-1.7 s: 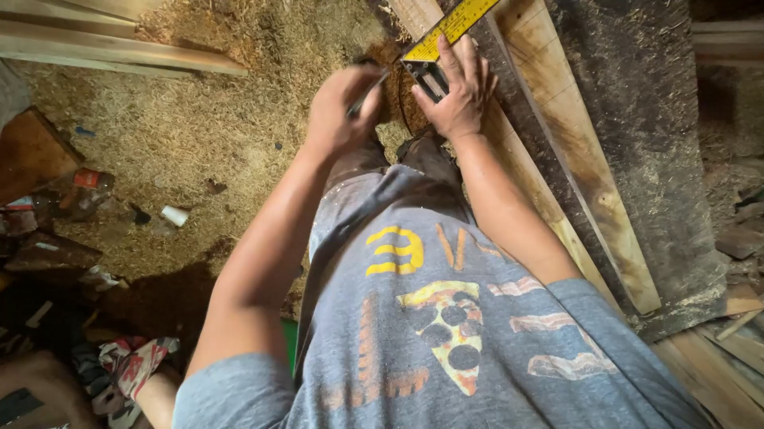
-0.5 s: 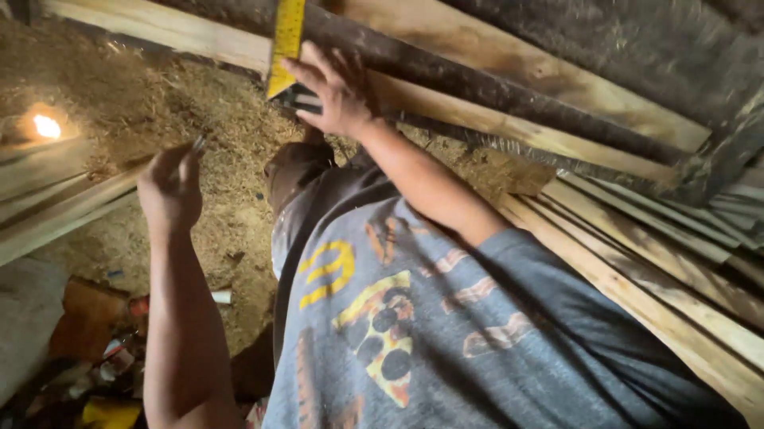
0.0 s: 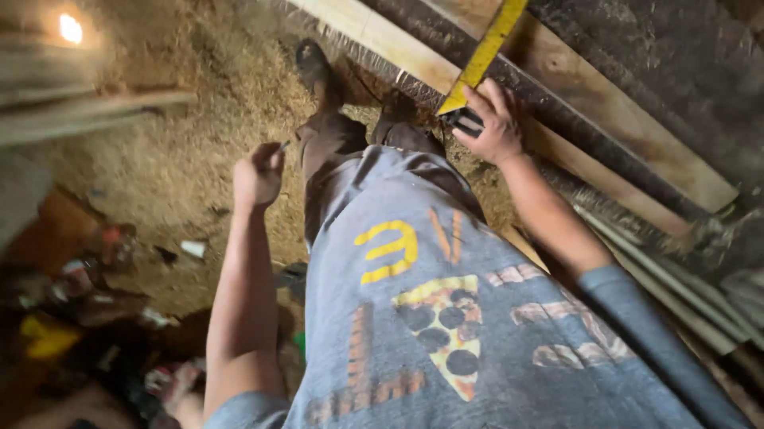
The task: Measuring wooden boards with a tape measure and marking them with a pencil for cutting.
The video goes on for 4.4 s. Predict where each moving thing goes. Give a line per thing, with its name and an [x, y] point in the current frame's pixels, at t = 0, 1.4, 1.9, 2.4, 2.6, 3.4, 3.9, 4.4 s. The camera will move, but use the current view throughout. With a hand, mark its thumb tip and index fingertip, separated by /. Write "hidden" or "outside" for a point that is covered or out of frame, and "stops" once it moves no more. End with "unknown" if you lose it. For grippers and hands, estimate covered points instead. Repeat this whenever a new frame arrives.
yellow try square with black handle: [473, 72] [380, 175] [392, 219] [562, 204] [617, 213] [623, 200] stops
slim marking pen: [282, 147] hidden [350, 243] [529, 236] [585, 231] [517, 281] [512, 286] [510, 283]
left hand: [280, 152]/[279, 145] [301, 232]/[302, 222] [365, 242]/[364, 253] [546, 242]/[538, 237] [601, 239]/[590, 239] [533, 277]/[526, 271] [527, 281]/[521, 275] [522, 279]/[518, 274]
right hand: [457, 129]/[463, 85] [365, 228]/[380, 204] [395, 281]/[411, 256] [643, 251]/[654, 252] [636, 241]/[677, 223] [605, 222]/[625, 206] stops

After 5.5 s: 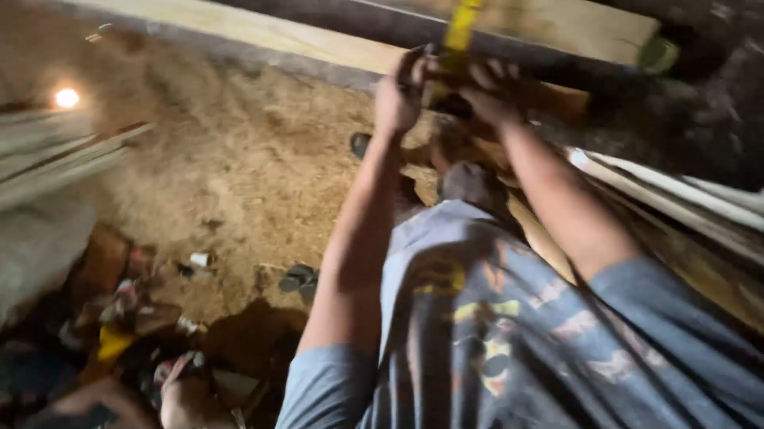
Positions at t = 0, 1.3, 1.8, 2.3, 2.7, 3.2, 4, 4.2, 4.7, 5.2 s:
yellow try square with black handle: [457, 42] [476, 67] [486, 57] [477, 54] [484, 60] [485, 63] [484, 71] [485, 73] [485, 69] [497, 58]
slim marking pen: hidden outside outside outside outside [498, 34] [528, 60] [528, 49] [541, 50] outside
left hand: [424, 62]/[426, 50] outside outside outside outside [500, 45]/[502, 45] [529, 77]/[524, 78] [525, 78]/[521, 79] [535, 84]/[533, 81] [559, 1]/[560, 9]
right hand: [457, 86]/[459, 62] [462, 112]/[465, 104] [470, 91]/[460, 87] [453, 94]/[448, 85] [466, 97]/[457, 90] [465, 96]/[459, 89] [469, 99]/[466, 94] [470, 99]/[467, 94] [468, 97]/[454, 92] [477, 96]/[466, 90]

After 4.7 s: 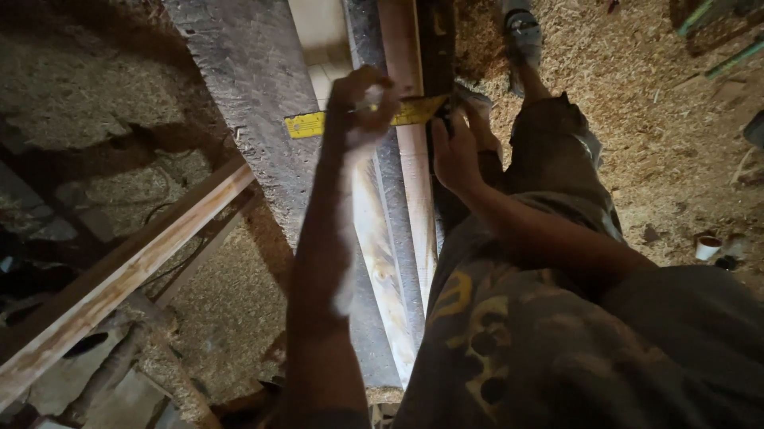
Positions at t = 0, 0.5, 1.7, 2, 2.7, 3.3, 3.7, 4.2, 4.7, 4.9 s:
yellow try square with black handle: [406, 111] [392, 97] [389, 76] [392, 75] [404, 74] [388, 76] [372, 3] outside stops
slim marking pen: [368, 107] [315, 118] [326, 133] [350, 101] [364, 67] [319, 64] [285, 52] [291, 57] [297, 62] [298, 53]
left hand: [399, 86]/[398, 92] [324, 102]/[329, 102] [335, 118]/[339, 123] [363, 81]/[366, 84] [391, 52]/[395, 54] [337, 49]/[340, 50] [294, 38]/[293, 43] [298, 40]/[300, 44] [303, 45]/[306, 49] [303, 37]/[305, 43]
right hand: [438, 119]/[438, 132] [434, 104]/[432, 111] [437, 79]/[434, 96] [437, 82]/[431, 97] [436, 80]/[434, 96] [434, 83]/[434, 100] [427, 6]/[424, 21] outside [425, 2]/[423, 15] outside/[422, 11]

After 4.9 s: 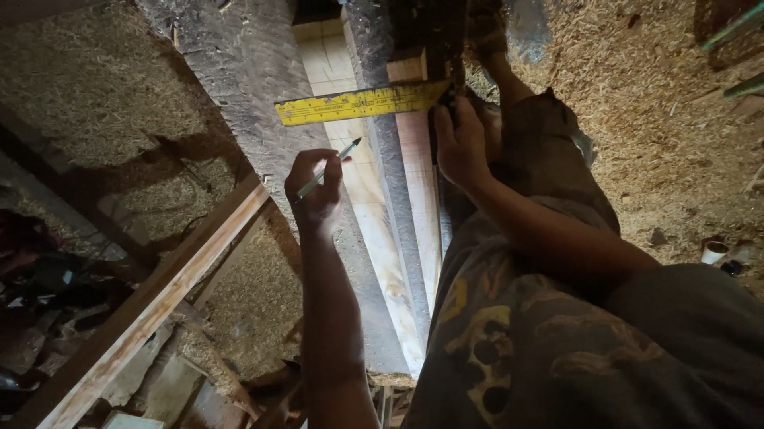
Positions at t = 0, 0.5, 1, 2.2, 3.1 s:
yellow try square with black handle: [392, 99] [412, 99] [427, 93] outside outside
slim marking pen: [330, 167] [378, 84] hidden hidden [441, 195]
left hand: [334, 155]/[335, 156] [409, 76]/[408, 82] [422, 76]/[420, 77] [449, 177]/[437, 172] [452, 200]/[445, 195]
right hand: [439, 107]/[437, 114] [442, 106]/[441, 115] [448, 107]/[449, 106] outside outside

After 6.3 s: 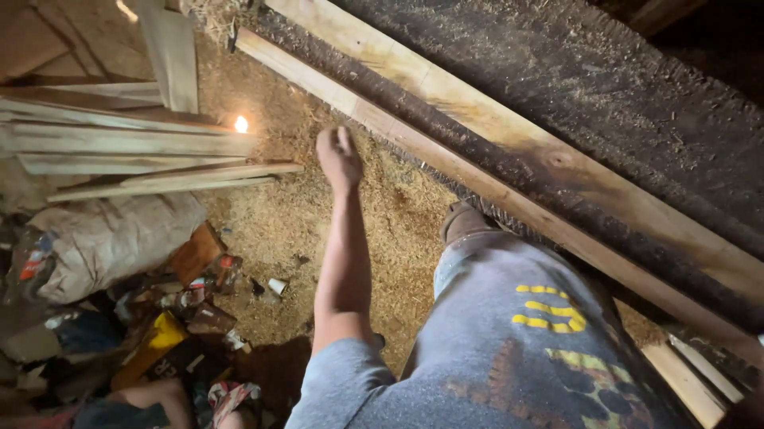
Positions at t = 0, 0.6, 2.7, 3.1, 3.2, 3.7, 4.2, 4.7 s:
yellow try square with black handle: hidden [569, 244] outside outside outside [270, 340] outside outside
slim marking pen: hidden hidden outside outside outside [367, 344] [337, 191] [309, 50]
wider pale wooden board: [525, 141] [525, 141] hidden [644, 156] [660, 177] [628, 141] [533, 70] [591, 106]
left hand: [349, 129]/[350, 128] [542, 293]/[542, 276] outside outside outside [312, 351]/[312, 351] [274, 44]/[269, 46] outside/[322, 3]
right hand: [693, 242]/[743, 220] [607, 334]/[617, 294] unknown

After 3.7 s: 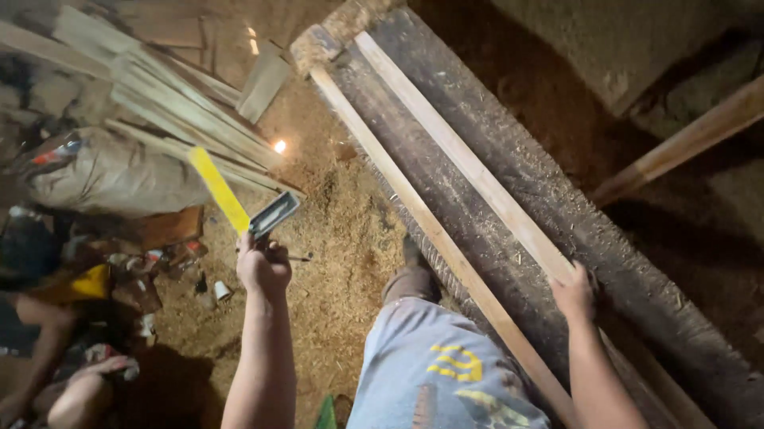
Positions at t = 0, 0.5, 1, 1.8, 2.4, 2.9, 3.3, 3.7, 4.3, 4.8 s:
yellow try square with black handle: [230, 207] [328, 41] [380, 51] [460, 108] [458, 105] [458, 101] [459, 101] [455, 100] [455, 102] [442, 80]
slim marking pen: [294, 259] [327, 159] [351, 88] [428, 114] [427, 102] [427, 101] [429, 100] [431, 92] [434, 80] [404, 58]
wider pale wooden board: [537, 242] [486, 179] [517, 218] [495, 219] stops
left hand: [252, 239]/[252, 236] [334, 68]/[330, 69] [369, 66]/[370, 74] [443, 119]/[439, 121] [441, 105]/[438, 112] [440, 104]/[440, 110] [440, 102]/[440, 108] [429, 66]/[431, 77] [431, 87]/[441, 77] [400, 63]/[409, 56]
right hand: [552, 283]/[575, 267] [474, 164]/[493, 143] [510, 198]/[532, 189] [439, 128]/[452, 100] [449, 132]/[448, 106] [455, 129]/[449, 97] [454, 131]/[449, 95] [439, 123]/[449, 94] [435, 127]/[446, 100] [423, 101]/[433, 79]

